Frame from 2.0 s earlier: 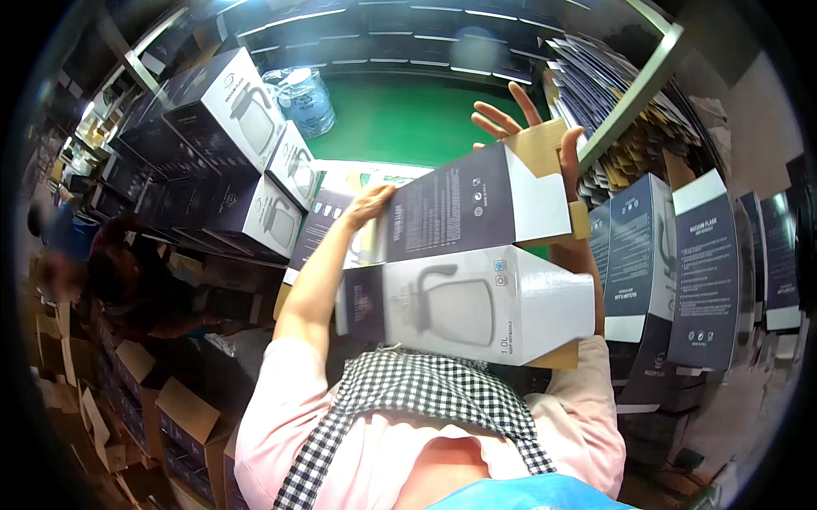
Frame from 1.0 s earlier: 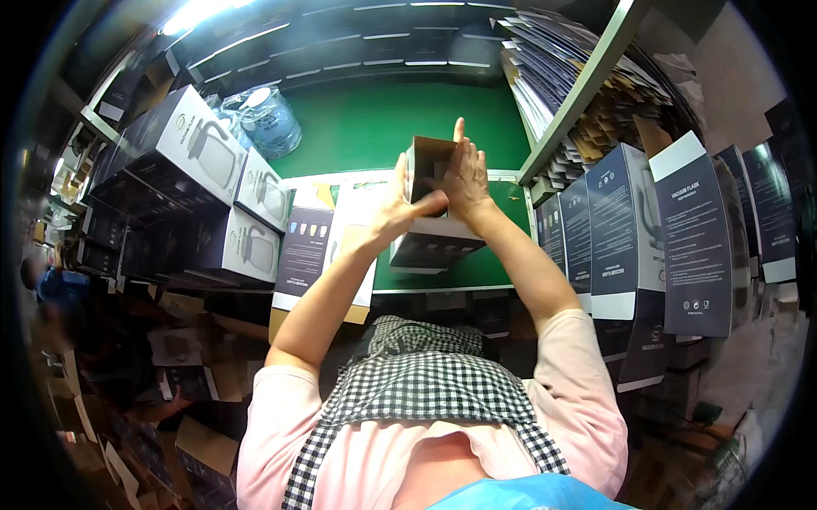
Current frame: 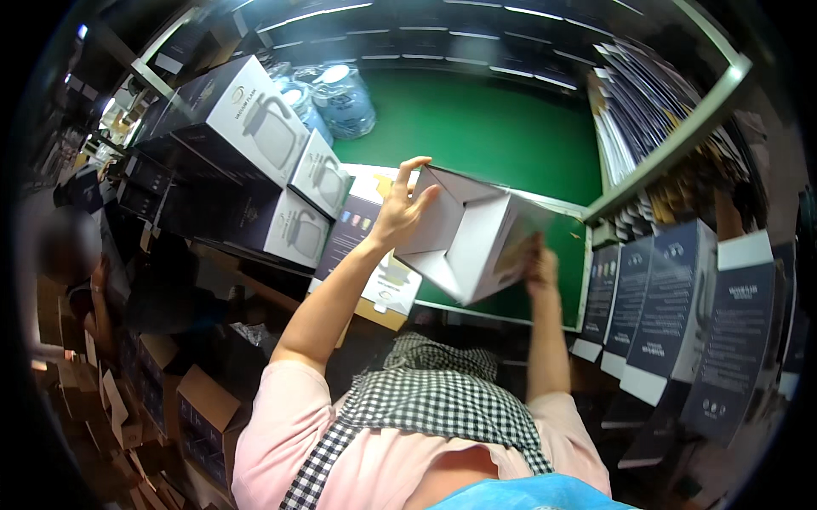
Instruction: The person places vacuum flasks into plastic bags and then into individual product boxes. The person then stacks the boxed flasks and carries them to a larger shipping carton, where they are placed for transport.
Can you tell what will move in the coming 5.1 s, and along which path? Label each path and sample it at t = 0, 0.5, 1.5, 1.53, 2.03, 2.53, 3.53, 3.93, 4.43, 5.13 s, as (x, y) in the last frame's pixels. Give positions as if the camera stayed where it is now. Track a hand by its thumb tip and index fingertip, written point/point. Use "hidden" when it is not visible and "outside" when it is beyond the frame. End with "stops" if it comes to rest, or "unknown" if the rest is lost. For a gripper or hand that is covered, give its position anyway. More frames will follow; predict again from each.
purple and white flask box: (470, 236) (576, 230) (605, 224) (605, 224) (554, 258) (560, 245) (548, 239) (526, 256) (518, 260) (536, 262)
blue flask in plastic bag: (301, 110) (301, 115) (509, 234) (510, 246) (666, 191) (634, 231) (599, 211) (602, 216) (591, 216) (600, 218)
left hand: (444, 193)/(435, 163) (343, 100)/(317, 99) (476, 191)/(463, 151) (479, 202)/(467, 159) (606, 101)/(596, 95) (597, 211)/(592, 193) (570, 204)/(557, 192) (585, 194)/(576, 180) (579, 198)/(569, 186) (587, 204)/(580, 188)
right hand: (538, 236)/(530, 238) (575, 265)/(583, 265) (520, 226)/(529, 217) (523, 236)/(535, 231) (614, 245)/(630, 237) (601, 261)/(618, 240) (544, 267)/(560, 247) (571, 260)/(605, 240) (566, 267)/(601, 247) (556, 270)/(583, 263)

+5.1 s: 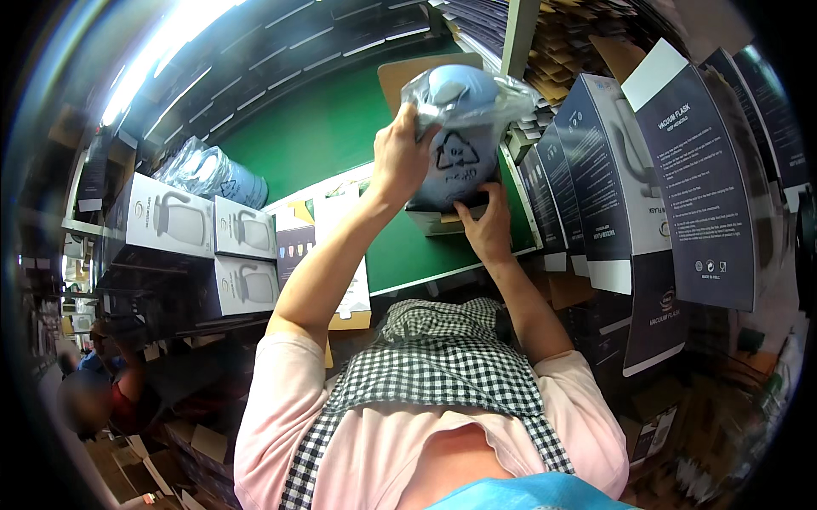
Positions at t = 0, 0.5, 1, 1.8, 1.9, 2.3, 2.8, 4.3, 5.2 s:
purple and white flask box: (444, 207) (445, 184) (443, 168) (441, 178) (442, 179) (435, 179) (439, 183) (460, 108) (376, 140)
purple and white flask box: (319, 252) (319, 252) (319, 252) (319, 252) (319, 252) (319, 252) (319, 252) (319, 252) (285, 243)
blue flask in plastic bag: (457, 134) (448, 158) (448, 158) hidden hidden hidden hidden hidden hidden
left hand: (435, 129)/(418, 120) (418, 183)/(406, 160) (471, 193)/(449, 154) (428, 209)/(415, 165) (422, 210)/(416, 170) (409, 208)/(409, 179) (426, 213)/(418, 180) (448, 107)/(427, 105) (209, 260)/(216, 250)
right hand: (459, 205)/(482, 183) (458, 196)/(515, 142) (501, 110)/(501, 105) (462, 209)/(472, 155) (462, 207)/(475, 158) (448, 204)/(462, 167) (458, 239)/(464, 164) (486, 111)/(497, 98) (384, 101)/(362, 121)

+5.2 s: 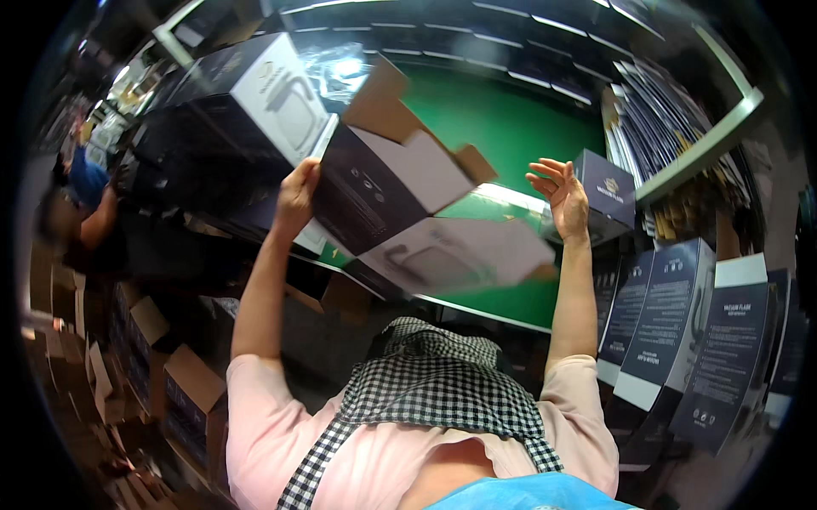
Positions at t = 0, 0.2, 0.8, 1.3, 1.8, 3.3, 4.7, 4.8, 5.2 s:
purple and white flask box: (408, 210) (451, 223) (474, 228) (477, 229) (470, 234) (391, 227) (486, 224) (479, 230) (501, 230)
blue flask in plastic bag: (342, 76) (342, 76) (342, 76) (342, 76) (342, 76) (342, 76) (342, 76) (403, 69) (409, 52)
left hand: (317, 170)/(330, 166) (424, 153)/(437, 151) (473, 281)/(452, 191) (483, 240)/(485, 224) (399, 156)/(395, 131) (321, 184)/(341, 167) (379, 131)/(357, 113) (374, 124)/(356, 107) (402, 114)/(389, 99)
right hand: (574, 164)/(542, 162) (536, 115)/(484, 89) (519, 69)/(509, 70) (553, 96)/(534, 84) (474, 165)/(482, 104) (385, 239)/(380, 204) (507, 268)/(547, 245) (498, 268)/(509, 244) (516, 253)/(538, 225)

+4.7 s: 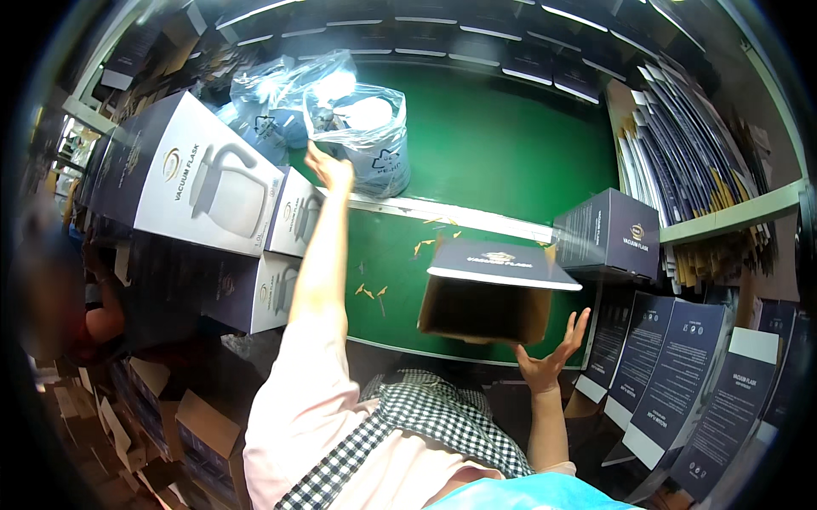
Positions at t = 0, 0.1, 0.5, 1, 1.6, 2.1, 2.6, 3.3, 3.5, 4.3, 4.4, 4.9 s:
purple and white flask box: (492, 291) (484, 300) (509, 301) (513, 307) (500, 343) (497, 347) (487, 346) (474, 309) (466, 295) (462, 314) (462, 315) (464, 303)
blue flask in plastic bag: (370, 143) (363, 141) (389, 140) (412, 166) (582, 326) (539, 298) (547, 312) (478, 285) (474, 280) hidden hidden hidden
left hand: (339, 160)/(309, 142) (332, 148)/(308, 131) (364, 138)/(345, 122) (406, 151)/(395, 125) (525, 304)/(529, 283) (489, 302)/(497, 276) (498, 295)/(507, 288) (465, 298)/(450, 274) (496, 315)/(467, 282) (434, 333)/(424, 260) (437, 326)/(436, 266) (422, 303)/(416, 259)
right hand: (518, 337)/(568, 330) (509, 342)/(524, 331) (529, 326)/(557, 300) (558, 326)/(585, 307) (537, 325)/(564, 296) (540, 330)/(565, 309) (490, 363)/(485, 353) (465, 286)/(490, 263) (510, 270)/(533, 253) (469, 354)/(481, 307) (475, 347)/(486, 308) (450, 349)/(469, 305)

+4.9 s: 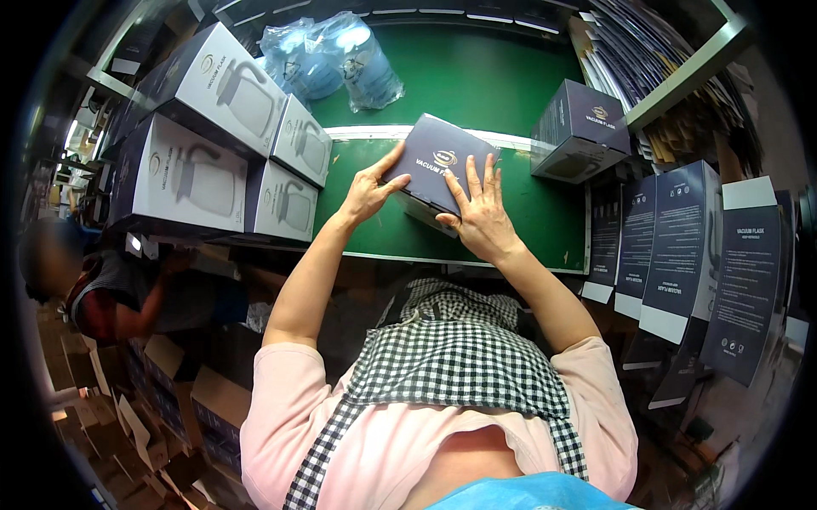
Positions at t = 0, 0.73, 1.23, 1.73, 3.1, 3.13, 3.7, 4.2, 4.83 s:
purple and white flask box: (444, 172) (460, 180) (465, 179) (464, 177) (551, 196) (565, 199) (607, 192) stops
left hand: (408, 179)/(401, 146) (442, 200)/(410, 152) (456, 210)/(462, 189) (452, 195)/(450, 180) (537, 197)/(502, 161) (549, 200)/(516, 160) (500, 221)/(491, 213) (448, 312)/(435, 290) (404, 259)/(398, 261)
right hand: (437, 218)/(449, 172) (477, 195)/(470, 162) (470, 218)/(471, 219) (474, 221)/(468, 215) (572, 230)/(590, 220) (588, 231)/(603, 222) (595, 254)/(611, 250) (488, 306)/(506, 308) (520, 311)/(518, 307)

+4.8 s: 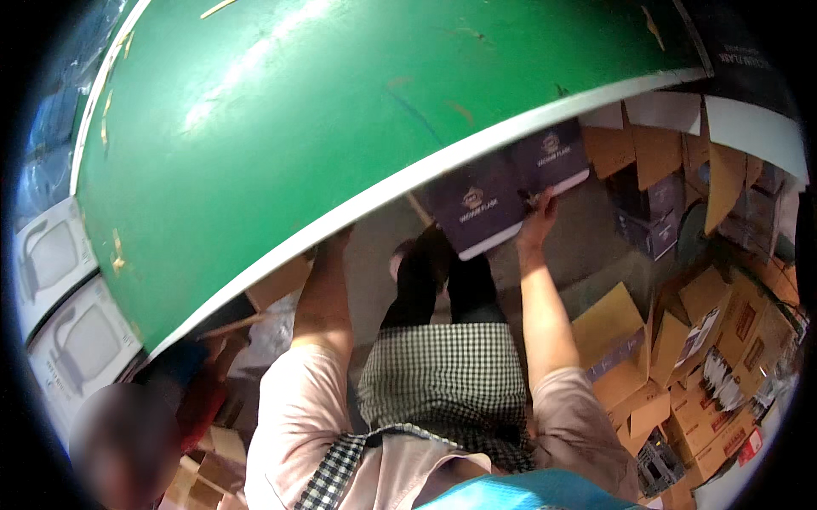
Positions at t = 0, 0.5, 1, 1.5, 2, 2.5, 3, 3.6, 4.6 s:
purple and white flask box: (549, 153) (562, 182) (583, 317) hidden hidden (106, 427) (104, 419) hidden hidden
purple and white flask box: (472, 201) (467, 235) (566, 414) hidden hidden hidden hidden hidden hidden
left hand: (333, 203)/(332, 207) (325, 217)/(326, 214) outside/(293, 505) unknown
right hand: (550, 190)/(541, 181) (566, 224)/(571, 219) (640, 323)/(655, 320) unknown

